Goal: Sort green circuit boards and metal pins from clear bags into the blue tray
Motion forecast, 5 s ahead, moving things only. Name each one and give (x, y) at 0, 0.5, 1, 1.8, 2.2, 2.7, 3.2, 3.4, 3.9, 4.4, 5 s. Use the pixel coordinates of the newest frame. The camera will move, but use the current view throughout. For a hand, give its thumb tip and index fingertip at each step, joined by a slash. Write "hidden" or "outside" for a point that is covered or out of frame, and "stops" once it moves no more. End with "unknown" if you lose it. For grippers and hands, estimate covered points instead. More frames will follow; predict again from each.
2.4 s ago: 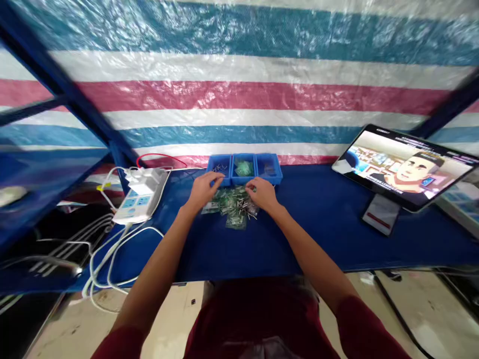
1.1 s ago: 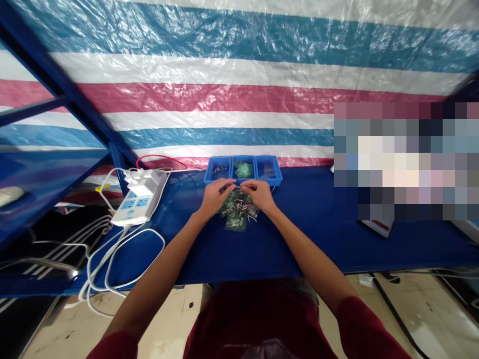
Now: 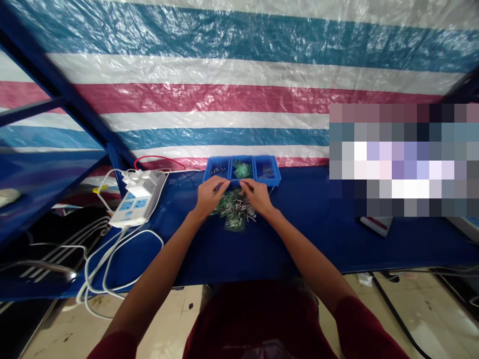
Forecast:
thin metal pin: (230, 182) (217, 176) hidden hidden hidden hidden hidden hidden hidden hidden hidden
thin metal pin: hidden (239, 205) (241, 199) (235, 188) (234, 186) (221, 172) hidden hidden hidden hidden hidden
small clear bag with green circuit board: hidden hidden hidden hidden hidden hidden hidden hidden (226, 193) (232, 186) (239, 185)
left hand: (229, 182)/(227, 185) (218, 179)/(220, 179) (227, 183)/(227, 184) (236, 189)/(234, 192) (234, 184)/(232, 186) (219, 177)/(221, 177) (222, 178)/(224, 175) (226, 192)/(224, 190) (230, 194)/(228, 191) (231, 181)/(232, 183) (238, 185)/(234, 182)
right hand: (241, 184)/(237, 187) (239, 207)/(243, 204) (240, 199)/(244, 198) (238, 189)/(235, 190) (236, 188)/(238, 195) (242, 183)/(245, 194) (250, 186)/(250, 189) (246, 193)/(253, 189) (245, 197)/(250, 189) (250, 188)/(249, 191) (246, 179)/(241, 182)

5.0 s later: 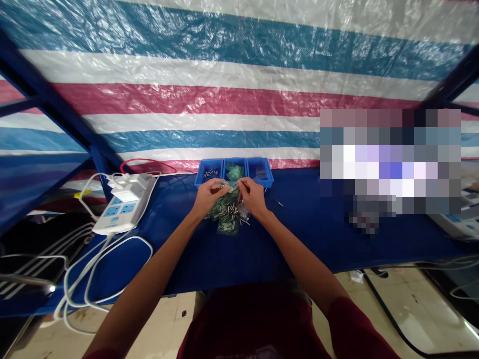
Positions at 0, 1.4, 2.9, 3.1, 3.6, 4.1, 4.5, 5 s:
thin metal pin: (278, 202) (278, 202) (278, 199) (266, 192) (232, 181) (231, 186) stops
left hand: (230, 188)/(227, 185) (230, 189)/(225, 191) (218, 184)/(219, 184) (218, 180)/(219, 181) (227, 180)/(228, 186) (228, 188)/(227, 189) (228, 183)/(226, 191) (223, 183)/(225, 183)
right hand: (238, 182)/(234, 185) (234, 186)/(232, 189) (280, 201)/(278, 199) (272, 196)/(267, 198) (235, 179)/(241, 184) (231, 180)/(236, 188) (233, 182)/(235, 187) (232, 185)/(236, 196)

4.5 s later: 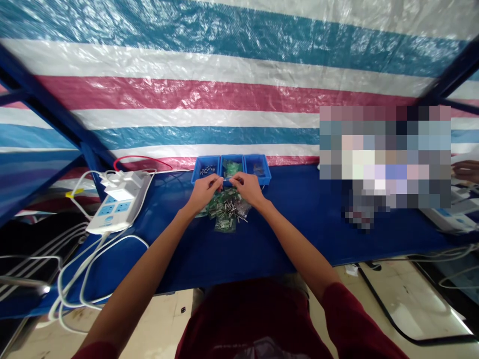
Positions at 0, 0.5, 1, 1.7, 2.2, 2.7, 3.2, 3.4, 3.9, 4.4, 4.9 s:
thin metal pin: (226, 179) (225, 182) (227, 178) (259, 160) hidden hidden hidden hidden hidden hidden hidden
small clear bag with green circuit board: hidden hidden hidden (215, 194) (217, 197) (221, 189) (228, 185) stops
left hand: (225, 180)/(223, 189) (220, 180)/(222, 180) (222, 183)/(221, 178) (221, 192)/(216, 193) (219, 199)/(219, 196) (220, 187)/(221, 188) (223, 185)/(220, 187) (222, 183)/(218, 186) (226, 186)/(216, 177) (228, 187)/(224, 186) (221, 180)/(224, 186)
right hand: (230, 180)/(232, 185) (229, 183)/(234, 194) (234, 181)/(230, 181) (260, 164)/(257, 166) (244, 178)/(241, 180) (241, 180)/(237, 182) (237, 180)/(233, 181) (229, 185)/(228, 184) (237, 181)/(230, 178) (232, 184)/(231, 185) (234, 185)/(229, 185)

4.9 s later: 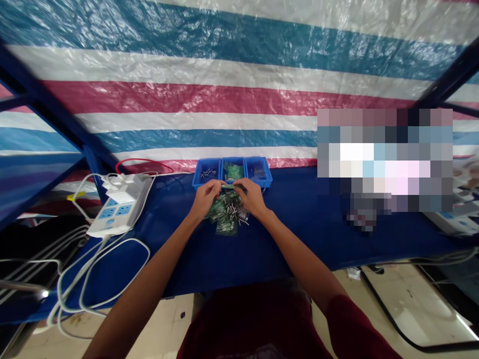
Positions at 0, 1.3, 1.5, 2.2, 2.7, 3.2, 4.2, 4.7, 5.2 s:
thin metal pin: hidden hidden hidden hidden hidden hidden (241, 203) (231, 191) (228, 188)
left hand: (222, 183)/(224, 189) (227, 187)/(219, 178) (222, 183)/(221, 189) (226, 187)/(224, 190) (225, 185)/(219, 179) (228, 190)/(225, 189) (221, 190)/(222, 192) (229, 192)/(229, 192) (225, 189)/(225, 191)
right hand: (235, 187)/(230, 187) (236, 187)/(227, 181) (233, 186)/(229, 187) (232, 187)/(229, 187) (232, 189)/(226, 187) (234, 185)/(234, 190) (242, 203)/(244, 203) (232, 192)/(231, 194) (230, 189)/(228, 191)

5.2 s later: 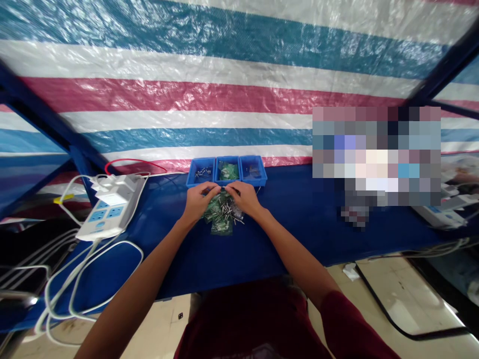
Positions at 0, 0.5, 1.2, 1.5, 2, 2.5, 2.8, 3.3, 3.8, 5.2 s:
thin metal pin: (223, 187) (223, 180) (222, 187) (221, 189) (221, 186) (222, 180) (222, 182) (223, 186) (197, 161) hidden
left hand: (220, 188)/(219, 191) (218, 184)/(216, 185) (221, 189)/(219, 186) (218, 186)/(217, 190) (219, 185)/(215, 187) (213, 182)/(216, 181) (217, 183)/(217, 182) (222, 188)/(220, 187) (195, 164)/(197, 167) (222, 201)/(218, 196)
right hand: (225, 188)/(223, 191) (232, 182)/(230, 191) (225, 188)/(223, 191) (224, 189)/(225, 194) (224, 187)/(225, 194) (231, 182)/(229, 189) (230, 183)/(228, 188) (225, 187)/(223, 191) (236, 179)/(231, 184) (229, 195)/(236, 192)

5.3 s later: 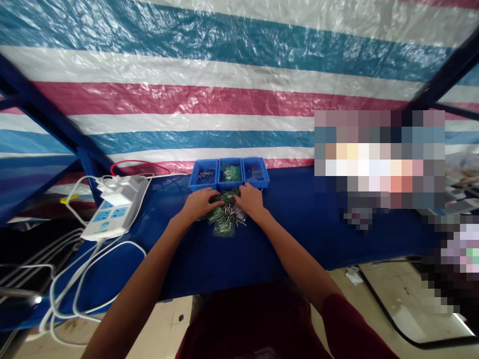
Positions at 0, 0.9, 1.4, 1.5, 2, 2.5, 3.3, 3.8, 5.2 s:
small clear bag with green circuit board: (228, 196) (229, 186) (229, 189) (230, 189) (226, 187) stops
left hand: (224, 203)/(221, 198) (223, 187)/(222, 179) (227, 191)/(224, 187) (229, 193)/(225, 189) (225, 188)/(220, 182) (225, 190)/(222, 192) (224, 189)/(218, 183) (224, 189)/(219, 193) (218, 181)/(217, 186)
right hand: (234, 195)/(238, 193) (235, 183)/(233, 186) (232, 184)/(230, 185) (233, 184)/(231, 185) (237, 186)/(225, 186) (228, 188)/(228, 190) (230, 187)/(226, 182) (228, 187)/(229, 190) (232, 183)/(230, 186)

